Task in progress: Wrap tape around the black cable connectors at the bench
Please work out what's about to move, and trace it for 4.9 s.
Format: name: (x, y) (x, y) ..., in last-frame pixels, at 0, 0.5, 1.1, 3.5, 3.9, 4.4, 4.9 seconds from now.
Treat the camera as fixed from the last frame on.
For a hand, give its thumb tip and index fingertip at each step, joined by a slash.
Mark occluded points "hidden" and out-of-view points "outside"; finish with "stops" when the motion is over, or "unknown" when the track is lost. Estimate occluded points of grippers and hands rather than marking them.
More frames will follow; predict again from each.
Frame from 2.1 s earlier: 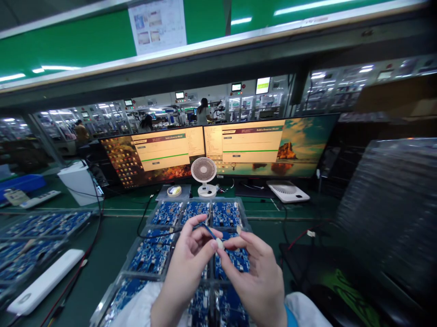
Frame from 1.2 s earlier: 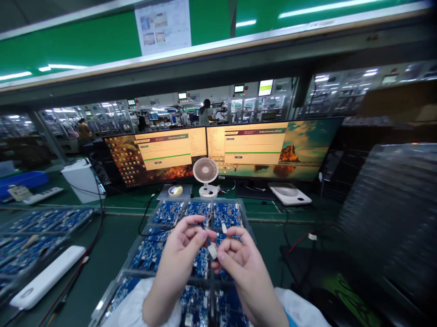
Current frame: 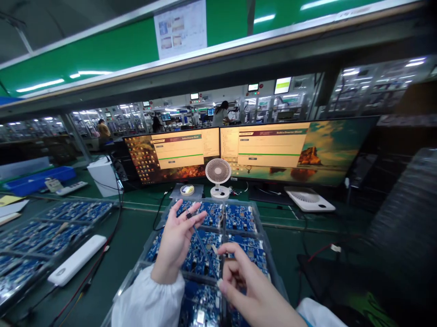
black cable with blue wires and white connector: (189, 216) (192, 231) (190, 246) hidden hidden hidden hidden
yellow tape backing strip: (189, 190) (189, 190) (189, 190) (198, 202) (237, 276) (235, 262) (239, 255)
small piece of beige tape: (214, 249) (218, 252) (222, 265) (255, 223) (289, 244) (266, 223) (256, 218)
left hand: (198, 216)/(184, 199) (187, 219)/(183, 208) (194, 237)/(180, 211) (196, 196)/(190, 202) (236, 274)/(219, 243) (233, 249)/(231, 259) (228, 243)/(229, 232)
right hand: (220, 280)/(218, 256) (235, 295)/(217, 262) (249, 306)/(219, 272) (261, 256)/(254, 229) (270, 321)/(288, 257) (242, 274)/(264, 232) (249, 267)/(252, 225)

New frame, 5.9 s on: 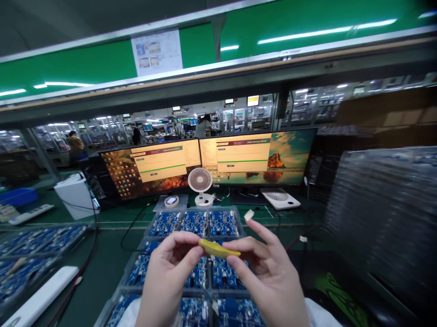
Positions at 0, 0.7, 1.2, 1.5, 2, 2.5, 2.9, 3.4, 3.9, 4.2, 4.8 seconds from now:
yellow tape backing strip: (218, 249) (217, 253) (225, 260) (223, 257) (219, 255) (225, 257) (221, 263) (223, 256) (217, 246) (222, 248) (224, 250)
small piece of beige tape: (249, 215) (248, 216) (245, 215) (244, 219) (261, 212) (257, 215) (248, 232) (253, 210) (223, 264) (221, 264) hidden
left hand: (203, 245)/(198, 239) (204, 250)/(208, 246) (216, 262)/(218, 270) (223, 263)/(220, 269) (218, 256)/(217, 247) (222, 258)/(224, 264) (229, 263)/(231, 264) (227, 258)/(222, 257) (212, 246)/(211, 240) (218, 249)/(217, 248) (220, 252)/(219, 252)
right hand: (232, 251)/(243, 221) (231, 250)/(244, 221) (229, 251)/(243, 221) (229, 261)/(242, 227) (230, 255)/(253, 217) (229, 255)/(251, 219) (235, 259)/(247, 236) (230, 249)/(247, 214) (228, 259)/(231, 274) (224, 257)/(227, 273) (227, 255)/(231, 270)

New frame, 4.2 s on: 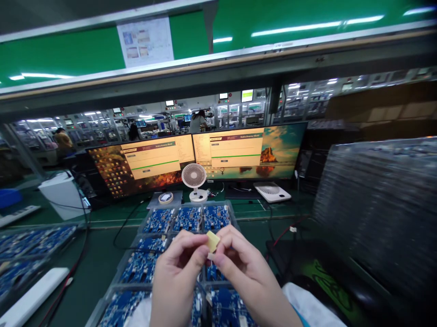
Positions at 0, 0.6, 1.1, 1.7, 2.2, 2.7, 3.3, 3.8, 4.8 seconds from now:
yellow tape backing strip: (213, 242) (215, 243) (212, 243) (203, 237) (202, 244) (204, 247) (205, 257) (204, 245) (210, 255)
small piece of beige tape: (211, 257) hidden hidden hidden (232, 225) (228, 239) (226, 241) (233, 219) hidden
left hand: (209, 243)/(208, 242) (210, 245)/(209, 246) (209, 249)/(212, 253) (203, 241)/(196, 223) (207, 245)/(204, 238) (208, 245)/(204, 232) (204, 251)/(202, 257) (204, 244)/(196, 248) (208, 255)/(218, 250)
right hand: (214, 251)/(218, 266) (217, 248)/(221, 263) (218, 248)/(224, 264) (224, 261)/(220, 267) (219, 252)/(232, 235) (221, 253)/(231, 244) (218, 260)/(223, 244) (216, 249)/(232, 224) (214, 253)/(222, 269)

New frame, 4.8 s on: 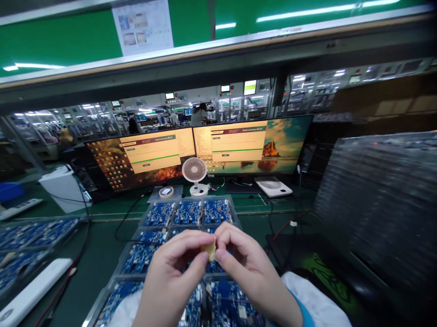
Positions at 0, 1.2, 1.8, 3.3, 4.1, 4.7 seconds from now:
yellow tape backing strip: (210, 250) (211, 245) hidden (210, 242) (215, 245) (219, 245)
left hand: (208, 250)/(219, 244) (206, 247)/(215, 241) (205, 243)/(215, 239) (204, 235)/(207, 245) (209, 239)/(210, 258) (208, 242)/(214, 251)
right hand: (215, 247)/(222, 263) (216, 242)/(212, 253) (213, 239)/(211, 252) (211, 243)/(211, 258) (218, 245)/(225, 265) (223, 245)/(231, 265)

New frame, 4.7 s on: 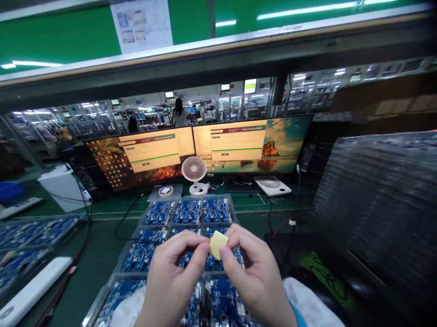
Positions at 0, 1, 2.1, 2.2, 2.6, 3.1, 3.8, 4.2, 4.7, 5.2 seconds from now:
yellow tape backing strip: (218, 244) (214, 241) (212, 240) (211, 241) (209, 242) (216, 245) (209, 242) stops
left hand: (207, 241)/(213, 249) (206, 240)/(210, 250) (207, 240)/(210, 250) (205, 239)/(209, 252) (206, 241)/(209, 255) (207, 244)/(212, 258) (197, 237)/(198, 230) (203, 243)/(198, 228) (200, 243)/(203, 234) (200, 242)/(206, 233)
right hand: (221, 244)/(230, 263) (218, 243)/(215, 258) (218, 246)/(213, 226) (217, 250)/(210, 228) (215, 248)/(212, 220) (218, 246)/(209, 246) (217, 250)/(207, 257) (217, 256)/(204, 256) (216, 252)/(207, 247) (214, 251)/(205, 240)

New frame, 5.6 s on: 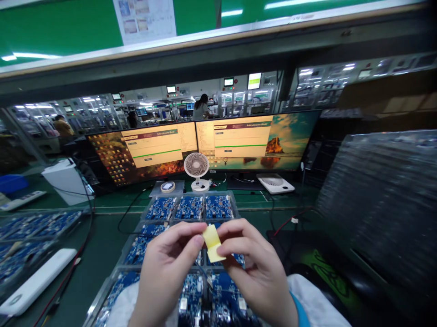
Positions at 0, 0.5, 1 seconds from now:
left hand: (202, 234)/(208, 228) (205, 240)/(204, 235) (202, 235)/(197, 225)
right hand: (223, 249)/(215, 257) (219, 244)/(216, 237) (212, 242)/(215, 260)

